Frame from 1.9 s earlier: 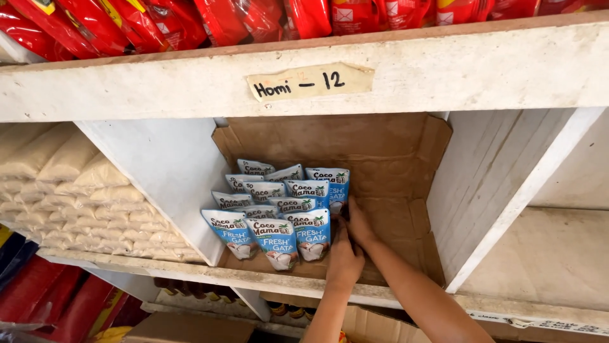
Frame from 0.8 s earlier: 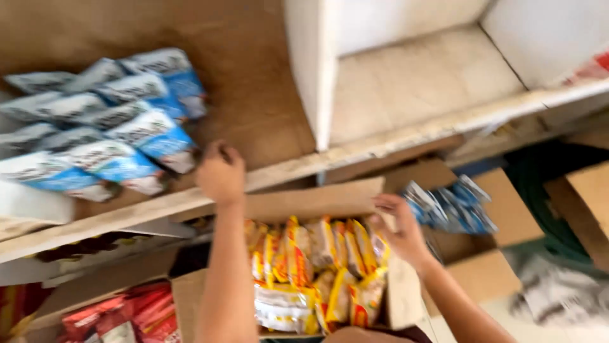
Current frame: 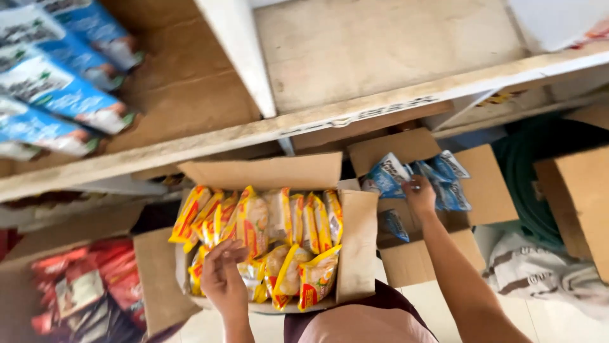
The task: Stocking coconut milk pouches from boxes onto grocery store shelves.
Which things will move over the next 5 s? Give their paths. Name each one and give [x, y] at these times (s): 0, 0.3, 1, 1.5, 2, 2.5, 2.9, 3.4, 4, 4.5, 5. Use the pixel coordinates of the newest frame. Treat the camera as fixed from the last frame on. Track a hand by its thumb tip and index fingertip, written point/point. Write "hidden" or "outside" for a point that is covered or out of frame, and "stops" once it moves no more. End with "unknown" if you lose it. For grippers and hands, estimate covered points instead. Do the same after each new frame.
blue Coco Mama coconut milk pouch: [388, 177] [386, 179] [346, 276] [253, 322] outside outside outside [206, 336] outside [254, 294] [253, 271]
left hand: [225, 252]/[228, 240] [202, 286]/[205, 274] outside/[233, 320] [259, 341]/[251, 321] [222, 338]/[222, 325] [180, 334]/[191, 321] [178, 336]/[190, 317] outside/[202, 330] outside/[177, 340] outside/[239, 341] [246, 335]/[233, 313]
right hand: [403, 183]/[412, 178] [400, 180]/[408, 181] [378, 265]/[391, 268] [265, 326]/[271, 285] outside/[246, 320] outside/[227, 326] outside/[232, 321] outside/[232, 318] outside/[235, 327] [273, 330]/[274, 282] [271, 300]/[263, 263]

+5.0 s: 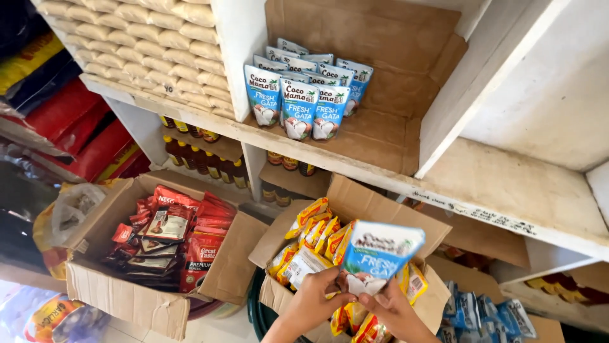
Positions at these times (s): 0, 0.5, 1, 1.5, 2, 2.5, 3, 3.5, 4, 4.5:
blue Coco Mama coconut milk pouch: [377, 257] [400, 184] [390, 130] [362, 106] stops
left hand: [353, 299]/[349, 278] [363, 219]/[363, 201] [357, 155]/[355, 145] [354, 158]/[348, 134] [355, 157]/[345, 135] [359, 155]/[345, 133] [359, 155]/[344, 133] [359, 157]/[343, 134] [359, 155]/[344, 133] [359, 150]/[348, 142]
right hand: [364, 296]/[366, 268] [371, 221]/[374, 202] [368, 157]/[368, 144] [354, 134]/[357, 125] [355, 132]/[359, 125] [357, 129]/[363, 122] [354, 130]/[359, 124] [350, 133]/[358, 122] [349, 133]/[360, 120] [363, 130]/[376, 115]

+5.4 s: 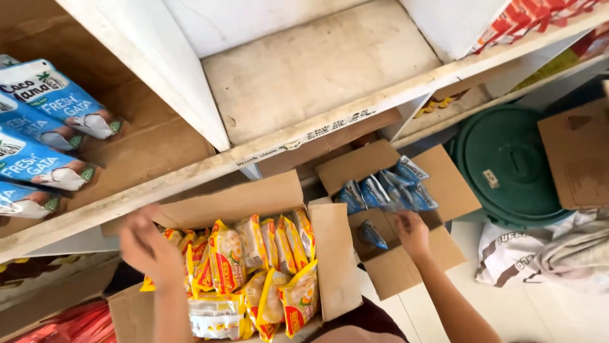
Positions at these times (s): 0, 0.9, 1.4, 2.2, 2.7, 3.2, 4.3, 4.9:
blue Coco Mama coconut milk pouch: [374, 192] [358, 183] [361, 198] [252, 325] outside [227, 339] [211, 336] [212, 316]
left hand: [143, 218]/[152, 214] outside outside outside/[257, 336] outside outside/[212, 341] outside/[199, 339] outside/[213, 339]
right hand: [396, 217]/[397, 214] [352, 195]/[363, 185] [377, 198]/[380, 196] [282, 332]/[277, 301] outside outside outside/[242, 335] outside/[230, 324]

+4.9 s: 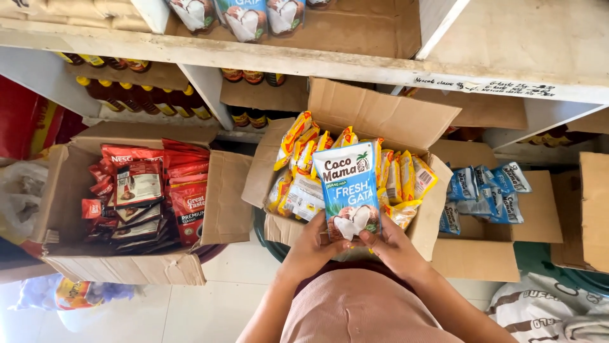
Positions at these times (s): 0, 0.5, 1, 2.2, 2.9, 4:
blue Coco Mama coconut milk pouch: [349, 193] [348, 187] [361, 125] outside outside outside
left hand: [348, 245]/[342, 211] [340, 232]/[338, 207] [329, 162]/[322, 143] [326, 38]/[320, 39] [321, 40]/[318, 27] [317, 32]/[313, 31]
right hand: [363, 233]/[355, 209] [357, 224]/[352, 206] [353, 161]/[350, 146] [339, 36]/[343, 24] [326, 29]/[333, 19] [351, 22]/outside

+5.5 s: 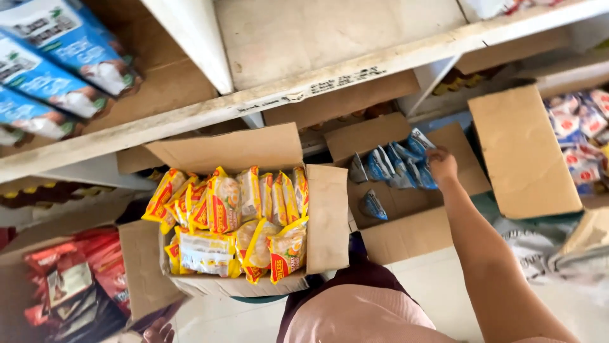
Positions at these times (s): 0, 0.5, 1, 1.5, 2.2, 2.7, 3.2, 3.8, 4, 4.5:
blue Coco Mama pouch marked 50: [421, 146] [426, 130] [318, 267] [246, 312] [233, 283] [195, 281] [205, 271] [240, 249] [239, 249] [236, 237]
left hand: [126, 336]/[137, 326] [144, 326]/[155, 317] [288, 315]/[253, 276] [212, 301]/[228, 296] [222, 322]/[217, 292] [191, 307]/[181, 287] [196, 320]/[178, 284] [243, 304]/[225, 273] [243, 298]/[222, 268] [244, 274]/[230, 261]
right hand: [434, 156]/[427, 151] [445, 143]/[439, 140] [349, 263]/[336, 260] [247, 342]/[254, 265] [240, 275]/[234, 268] [218, 286]/[214, 257] [236, 292]/[232, 282] [271, 285]/[265, 270] [268, 280]/[259, 265] [273, 256]/[266, 248]

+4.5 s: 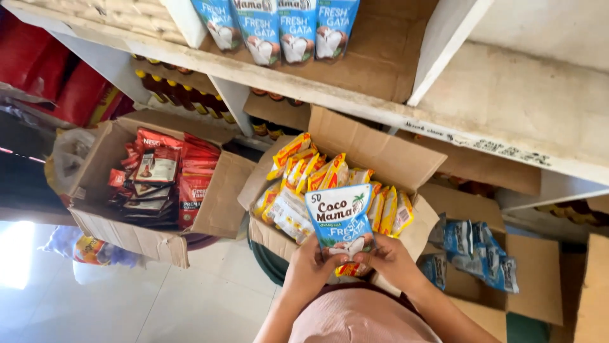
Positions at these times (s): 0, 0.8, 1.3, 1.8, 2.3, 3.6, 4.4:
blue Coco Mama pouch marked 50: [341, 222] [350, 225] [373, 185] [370, 95] [327, 50] [311, 43] [314, 39]
left hand: [345, 257]/[335, 238] [361, 239]/[357, 231] [378, 201]/[363, 174] [325, 116]/[326, 100] [298, 70]/[299, 65] [290, 74]/[289, 68] [297, 79]/[287, 65]
right hand: [358, 257]/[355, 247] [363, 245]/[359, 232] [368, 219]/[367, 205] [358, 134]/[359, 120] [329, 82]/[329, 74] [320, 72]/[328, 65] [321, 71]/[329, 66]

